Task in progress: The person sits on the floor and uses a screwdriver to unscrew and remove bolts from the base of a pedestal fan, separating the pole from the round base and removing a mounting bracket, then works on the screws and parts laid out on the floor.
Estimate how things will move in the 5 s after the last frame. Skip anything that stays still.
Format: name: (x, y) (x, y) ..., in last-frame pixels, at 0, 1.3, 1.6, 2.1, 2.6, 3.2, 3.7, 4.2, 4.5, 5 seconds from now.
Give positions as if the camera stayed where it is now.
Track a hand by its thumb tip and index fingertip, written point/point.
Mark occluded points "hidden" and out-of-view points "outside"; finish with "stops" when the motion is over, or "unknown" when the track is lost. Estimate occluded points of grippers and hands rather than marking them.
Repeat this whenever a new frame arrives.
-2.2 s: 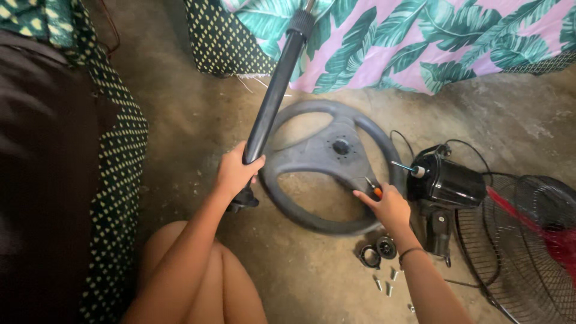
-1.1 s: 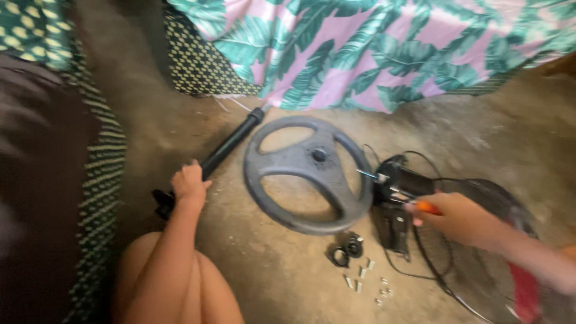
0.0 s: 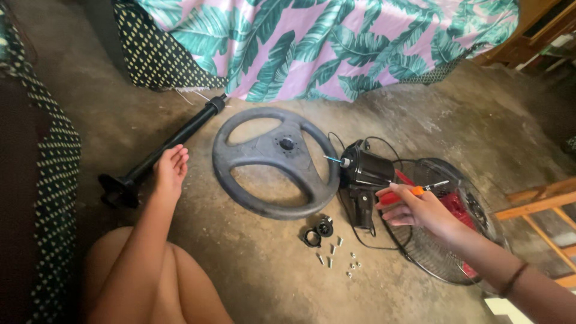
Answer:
black fan pole with collar: (171, 146) (171, 146) (171, 146) (171, 146) (171, 146) (175, 148) (196, 130) (226, 139) (227, 179) (174, 116)
orange-handled screwdriver: (416, 191) (450, 221) (451, 225) (447, 223) (423, 206) (390, 213) (384, 205) (340, 152) (328, 158) (307, 173)
left hand: (174, 145)/(182, 143) (171, 145)/(184, 142) (169, 146)/(182, 143) (172, 143)/(185, 143) (172, 143)/(181, 140) (158, 184)/(139, 182) (170, 171)/(150, 166) (231, 171)/(231, 186) (229, 208)/(239, 227) (238, 181)/(247, 195)
right hand: (396, 186)/(379, 196) (443, 205)/(413, 215) (446, 209)/(419, 218) (441, 209)/(415, 219) (413, 193)/(389, 204) (371, 213)/(357, 226) (366, 209)/(357, 216) (330, 166)/(336, 178) (313, 160)/(316, 170) (299, 168)/(304, 157)

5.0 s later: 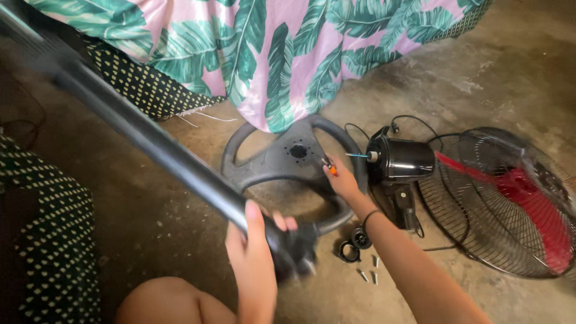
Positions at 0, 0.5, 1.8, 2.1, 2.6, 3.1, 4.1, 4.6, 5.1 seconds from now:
black fan pole with collar: (167, 153) (213, 72) (297, 81) (297, 77) (300, 85) (298, 78) (299, 83) (295, 95) (302, 97)
round three-spoke fan base: (296, 166) (277, 185) (279, 189) (278, 190) (284, 201) stops
orange-handled screwdriver: (332, 169) (324, 192) (298, 116) (298, 119) (301, 128) (298, 127) (345, 168) (369, 258) (326, 194)
silver bolt: (374, 278) (374, 278) (374, 278) (374, 278) (374, 278) (374, 278) (374, 278) (374, 276) (349, 253)
left hand: (251, 208)/(265, 220) (265, 133)/(262, 135) (275, 162)/(263, 151) (248, 181)/(237, 187) (297, 200)/(267, 165) (301, 171)/(271, 137) (294, 172)/(274, 140) (293, 174)/(277, 140) (297, 174)/(280, 140)
right hand: (322, 166)/(325, 153) (314, 191)/(314, 171) (273, 116)/(286, 113) (274, 118)/(283, 110) (278, 130)/(287, 117) (276, 129)/(283, 114) (325, 174)/(338, 171) (369, 274)/(375, 256) (314, 203)/(328, 200)

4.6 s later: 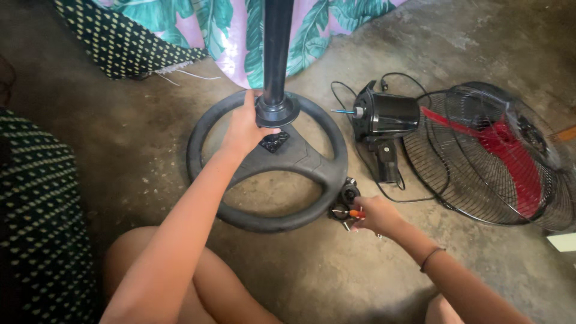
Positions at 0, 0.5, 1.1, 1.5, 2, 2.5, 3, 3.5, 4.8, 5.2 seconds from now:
black fan pole with collar: (277, 45) (285, 47) (283, 62) (280, 60) (264, 72) (268, 70) (277, 70) (277, 70) (281, 35) (284, 44)
orange-handled screwdriver: (354, 213) (311, 150) (282, 153) (315, 154) (390, 236) (371, 184) (361, 143) (368, 145) (317, 115) (317, 113)
silver bolt: (357, 229) (333, 207) (298, 174) (274, 152) (274, 152) (274, 152) (274, 152) (274, 152) (274, 152) hidden
small silver nut: hidden hidden hidden hidden (381, 241) (360, 202) (326, 141) (332, 147) hidden hidden
left hand: (279, 131)/(260, 95) (282, 130)/(264, 95) (280, 132)/(264, 97) (279, 133)/(261, 99) (275, 134)/(257, 100) (277, 141)/(245, 95) (321, 148)/(325, 137) (323, 153)/(322, 144) (289, 108)/(249, 72) (274, 178)/(274, 147)
right hand: (354, 227)/(359, 211) (299, 159)/(312, 155) (279, 158)/(282, 150) (306, 164)/(309, 156) (384, 248)/(381, 234) (356, 192)/(353, 189) (337, 145)/(330, 139) (340, 149)/(333, 143) (299, 118)/(294, 113) (298, 115)/(293, 110)

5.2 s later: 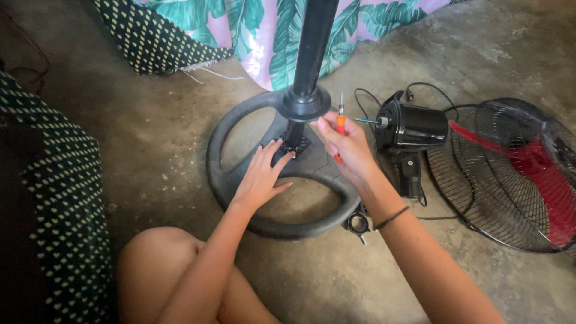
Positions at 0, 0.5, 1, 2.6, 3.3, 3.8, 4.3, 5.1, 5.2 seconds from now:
black fan pole with collar: (314, 50) (310, 61) (306, 50) outside hidden hidden hidden hidden hidden
round three-spoke fan base: (289, 160) (289, 160) (288, 158) hidden (429, 43) (374, 137) (367, 131) (371, 138) (374, 141)
orange-handled screwdriver: (341, 121) (350, 137) (350, 149) hidden outside (450, 132) (357, 175) (343, 188) (338, 188)
silver bolt: hidden hidden hidden hidden (326, 108) (328, 156) hidden hidden hidden
small silver nut: hidden hidden hidden hidden (454, 29) (393, 130) (332, 162) hidden hidden
left hand: (291, 183)/(293, 152) (292, 179)/(298, 154) (288, 179)/(294, 153) outside (310, 155)/(327, 98) (317, 182)/(329, 150) (320, 187)/(335, 157) (319, 183)/(332, 163) (319, 182)/(334, 163)
right hand: (322, 122)/(316, 116) (335, 139)/(334, 140) (342, 148)/(346, 148) unknown

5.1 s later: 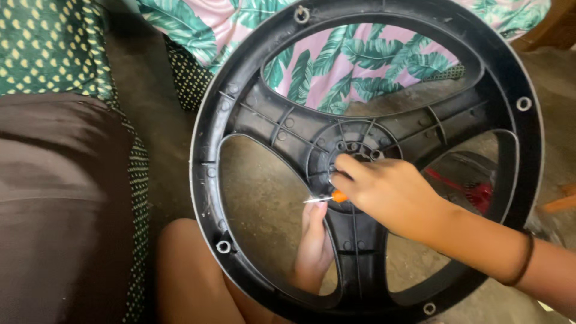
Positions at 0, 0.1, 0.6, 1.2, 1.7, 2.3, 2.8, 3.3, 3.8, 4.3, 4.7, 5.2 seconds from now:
left hand: (320, 201)/(331, 187) (320, 199)/(333, 186) (323, 202)/(335, 187) (328, 207)/(335, 191) (324, 207)/(330, 192) (320, 205)/(333, 190) (321, 203)/(331, 190) (320, 205)/(328, 191) (323, 204)/(332, 190) (328, 204)/(334, 190) (330, 206)/(336, 189) (336, 209)/(339, 188)
right hand: (355, 193)/(345, 184) (353, 191)/(349, 186) (349, 197)/(341, 179) (348, 205)/(341, 187) (355, 199)/(339, 182) (346, 196)/(341, 184) (351, 194)/(332, 179) (348, 194)/(337, 184) (353, 193)/(334, 181) (346, 195)/(340, 186) (355, 195)/(334, 184) (338, 189)/(345, 181)

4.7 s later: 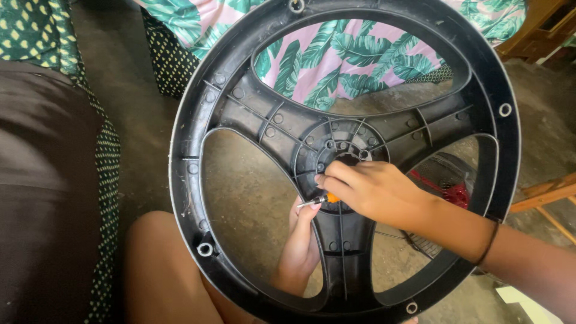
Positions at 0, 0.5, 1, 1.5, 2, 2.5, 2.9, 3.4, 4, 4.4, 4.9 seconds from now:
black fan pole with collar: hidden hidden hidden outside (301, 32) (270, 94) (271, 101) (291, 103) (296, 101) (300, 93) (309, 88)
round three-spoke fan base: (344, 160) (344, 159) (398, 144) (465, 114) (315, 129) (279, 156) (273, 168) (269, 175) stops
orange-handled screwdriver: (331, 197) (327, 186) (437, 179) (410, 144) (298, 146) (298, 174) (298, 191) (339, 176) (300, 167) (313, 135) (300, 118)
left hand: (315, 203)/(322, 185) (321, 206)/(326, 184) (392, 203)/(378, 158) (416, 139)/(420, 88) (297, 138)/(303, 109) (269, 159)/(272, 137) (266, 174)/(271, 150) (268, 190)/(275, 167) (268, 198)/(275, 175) (274, 182)/(273, 177) (272, 183)/(274, 175)
right hand: (342, 193)/(321, 180) (326, 185)/(333, 177) (414, 171)/(419, 156) (444, 102)/(428, 102) (312, 108)/(300, 103) (270, 140)/(258, 136) (302, 172)/(292, 170) (333, 173)/(334, 173) (293, 159)/(292, 165) (310, 125)/(306, 127) (284, 118)/(277, 115)

